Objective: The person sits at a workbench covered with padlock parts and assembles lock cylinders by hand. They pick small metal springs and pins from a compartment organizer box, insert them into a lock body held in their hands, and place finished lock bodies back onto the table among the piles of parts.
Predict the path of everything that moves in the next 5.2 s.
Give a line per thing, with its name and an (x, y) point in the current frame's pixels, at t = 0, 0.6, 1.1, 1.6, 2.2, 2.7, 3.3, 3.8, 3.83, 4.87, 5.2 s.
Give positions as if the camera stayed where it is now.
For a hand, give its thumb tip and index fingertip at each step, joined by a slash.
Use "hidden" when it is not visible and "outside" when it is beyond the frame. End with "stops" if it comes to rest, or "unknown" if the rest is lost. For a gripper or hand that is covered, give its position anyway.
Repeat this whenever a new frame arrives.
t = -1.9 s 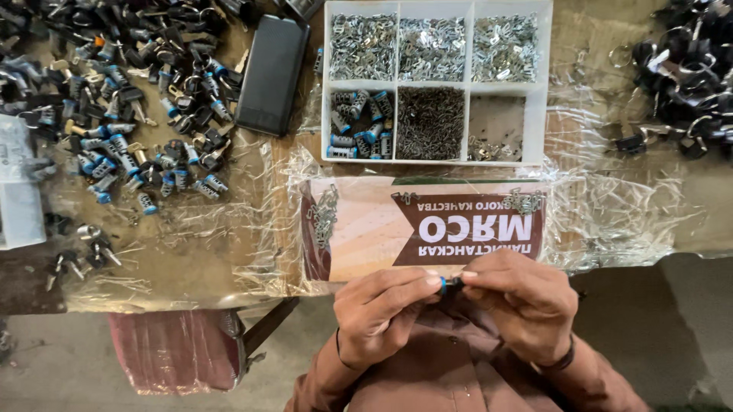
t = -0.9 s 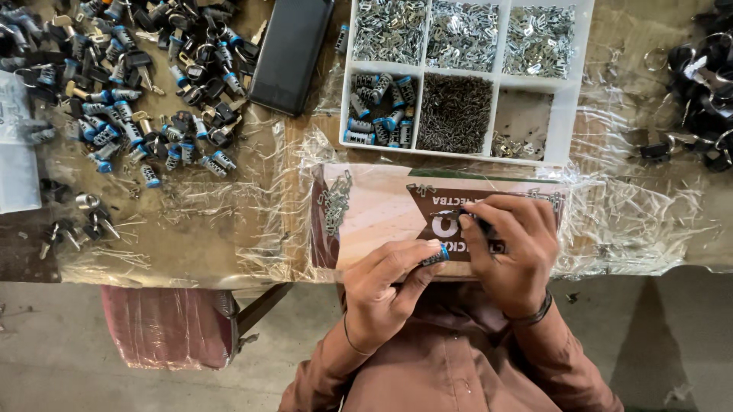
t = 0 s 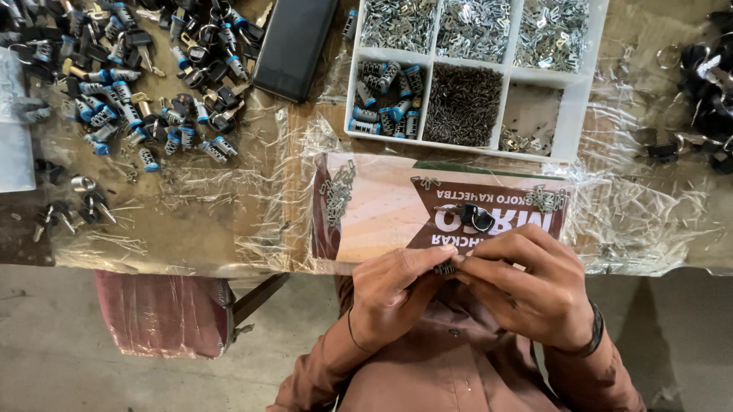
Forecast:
lock cylinder with blue cap: (444, 267) (453, 262) (460, 260) (464, 259) (452, 247) (447, 255) (445, 246) (443, 241) (444, 241) (400, 237) (401, 234)
left hand: (440, 271)/(447, 247) (441, 267)/(454, 248) (442, 271)/(462, 247) (445, 269)/(465, 244) (445, 253)/(450, 240) (446, 261)/(442, 237) (433, 248)/(436, 233) (431, 257)/(437, 238) (431, 258)/(437, 239) (400, 248)/(403, 230) (399, 238)/(397, 223)
right hand: (468, 274)/(465, 260) (474, 279)/(474, 257) (477, 273)/(480, 256) (467, 274)/(484, 260) (555, 197)/(565, 202) (472, 258)/(459, 234) (468, 243)/(463, 230) (465, 253)/(464, 239) (465, 253)/(464, 240) (419, 255)/(432, 214) (405, 262)/(426, 197)

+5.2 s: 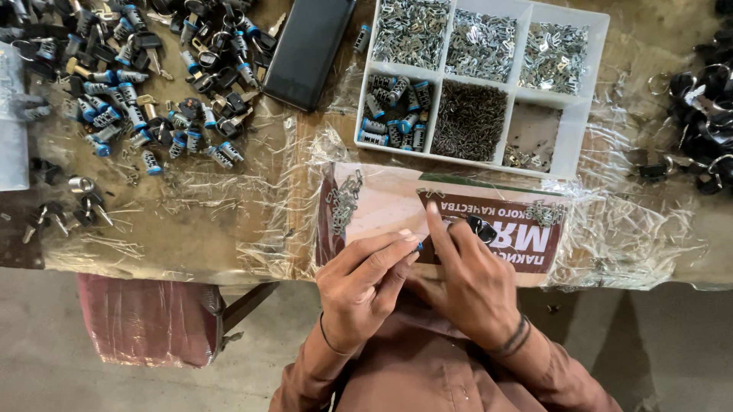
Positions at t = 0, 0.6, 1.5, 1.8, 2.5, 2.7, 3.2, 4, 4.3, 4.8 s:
lock cylinder with blue cap: (413, 248) (440, 264) (455, 269) (447, 267) (429, 263) (433, 270) (435, 276) (425, 266) (427, 263) (439, 265)
black-headed keys on ring: (480, 229) (480, 229) (480, 229) (480, 229) (486, 267) (490, 272) (475, 278) (482, 268) (478, 269) (466, 263)
left hand: (410, 253)/(410, 238) (439, 271)/(442, 254) (445, 289)/(455, 273) (444, 279)/(455, 269) (446, 277)/(443, 256) (446, 282)/(448, 262) (441, 286)/(444, 271) (435, 271)/(437, 263) (441, 271)/(441, 261) (459, 284)/(444, 257)
right hand: (411, 275)/(434, 211) (488, 282)/(493, 276) (466, 288)/(491, 294) (477, 277)/(497, 259) (490, 274)/(495, 256) (492, 274)/(497, 259) (480, 281)/(482, 265) (496, 276)/(508, 263) (491, 279)/(499, 264) (481, 273)/(482, 256)

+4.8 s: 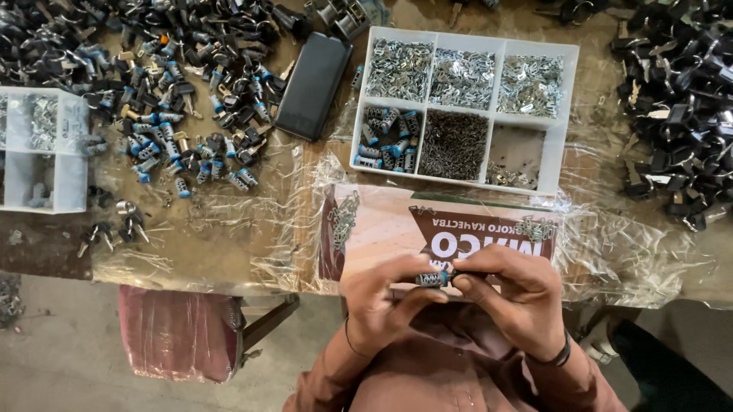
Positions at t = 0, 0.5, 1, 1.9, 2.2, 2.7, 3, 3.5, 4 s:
lock cylinder with blue cap: (432, 279) (471, 162) (512, 34) stops
black-headed keys on ring: (457, 277) (488, 145) (518, 21) stops
black-headed keys on ring: hidden hidden hidden (628, 39) (622, 29) (720, 218) (601, 206) stops
left hand: (438, 292)/(421, 266) (393, 266)/(382, 252) (451, 267)/(443, 252) (555, 297)/(550, 283) (464, 203)/(471, 188) (432, 141)/(430, 120) (433, 136)/(427, 124) (441, 131)/(441, 109) (438, 123)/(441, 106)
right hand: (459, 282)/(460, 266) (596, 142)/(606, 81) (682, 62)/(729, 29) (663, 58)/(672, 26) (658, 41)/(653, 23) outside (608, 219)/(620, 192) (657, 206)/(686, 192) (580, 198)/(601, 182)

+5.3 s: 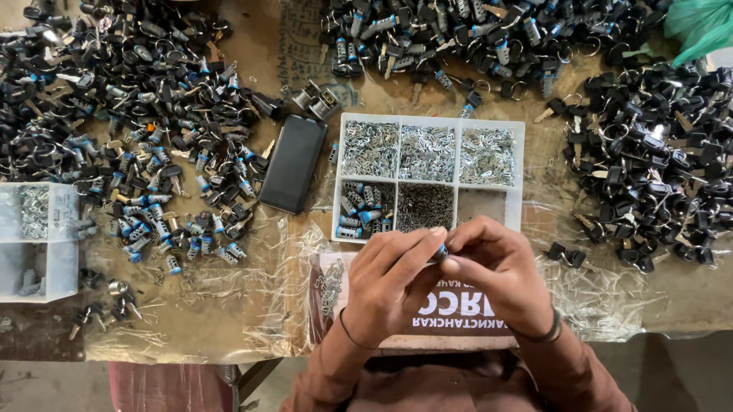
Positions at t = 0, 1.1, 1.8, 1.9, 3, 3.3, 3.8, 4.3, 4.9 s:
lock cylinder with blue cap: (439, 251) (409, 221) (417, 224) (416, 223) (415, 221) (405, 213) (404, 217) stops
left hand: (441, 265)/(439, 232) (420, 235)/(410, 204) (423, 236)/(416, 210) (424, 237)/(415, 209) (411, 226)/(413, 201) (410, 227)/(399, 199) (413, 227)/(403, 198) stops
right hand: (446, 265)/(452, 249) (430, 222)/(430, 216) (441, 221)/(437, 221) (442, 220)/(439, 220) (431, 224)/(431, 213) (421, 204)/(426, 182) (425, 218)/(426, 212) (428, 224)/(425, 218) (431, 228)/(428, 226)

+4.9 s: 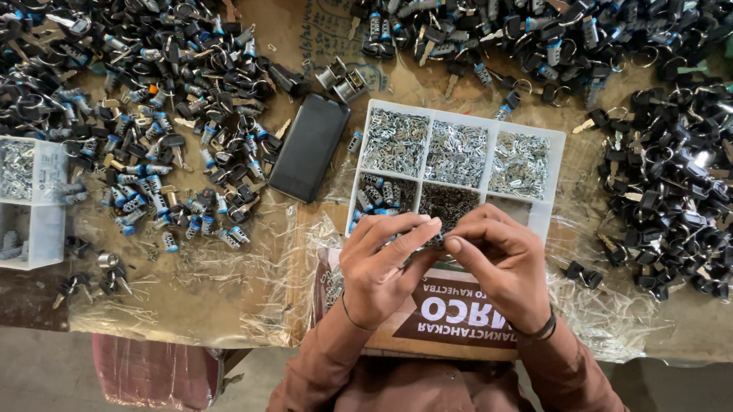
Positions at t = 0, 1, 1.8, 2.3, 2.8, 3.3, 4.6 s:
left hand: (436, 248)/(437, 221) (437, 237)/(430, 212) (433, 236)/(427, 208) (441, 242)/(431, 214) stops
right hand: (452, 245)/(450, 242) (447, 231)/(451, 222) (465, 215)/(472, 204) (450, 228)/(452, 218) (449, 226)/(448, 224) (449, 228)/(450, 225) (456, 210)/(474, 192)

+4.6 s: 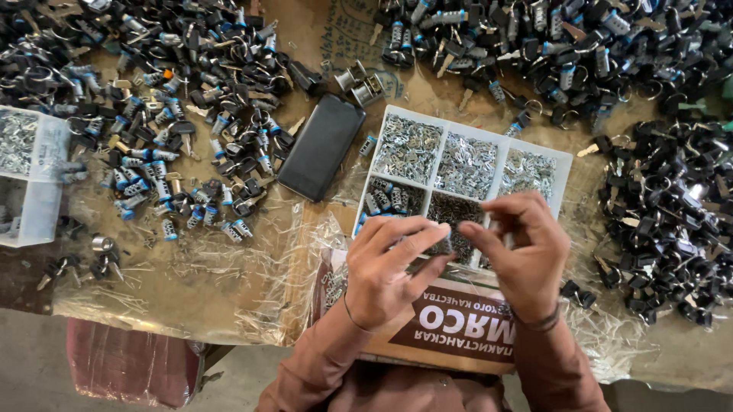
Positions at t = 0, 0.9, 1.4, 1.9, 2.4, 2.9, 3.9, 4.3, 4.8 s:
lock cylinder with blue cap: (439, 244) (441, 244) (439, 244) (446, 249) (445, 245) (448, 248) (446, 352) outside (364, 394)
left hand: (445, 255)/(443, 227) (449, 254)/(443, 226) (445, 255)/(445, 225) (447, 256)/(451, 232) (450, 254)/(450, 228) (450, 255)/(453, 232) (460, 366)/(457, 344) outside/(462, 411) (378, 407)/(353, 384)
right hand: (463, 225)/(483, 209) (459, 245)/(460, 241) (454, 242)/(459, 235) (461, 250)/(460, 244) (479, 236)/(473, 239) (464, 247)/(465, 243) (449, 367)/(450, 337) (477, 409)/(485, 385) (396, 366)/(423, 315)

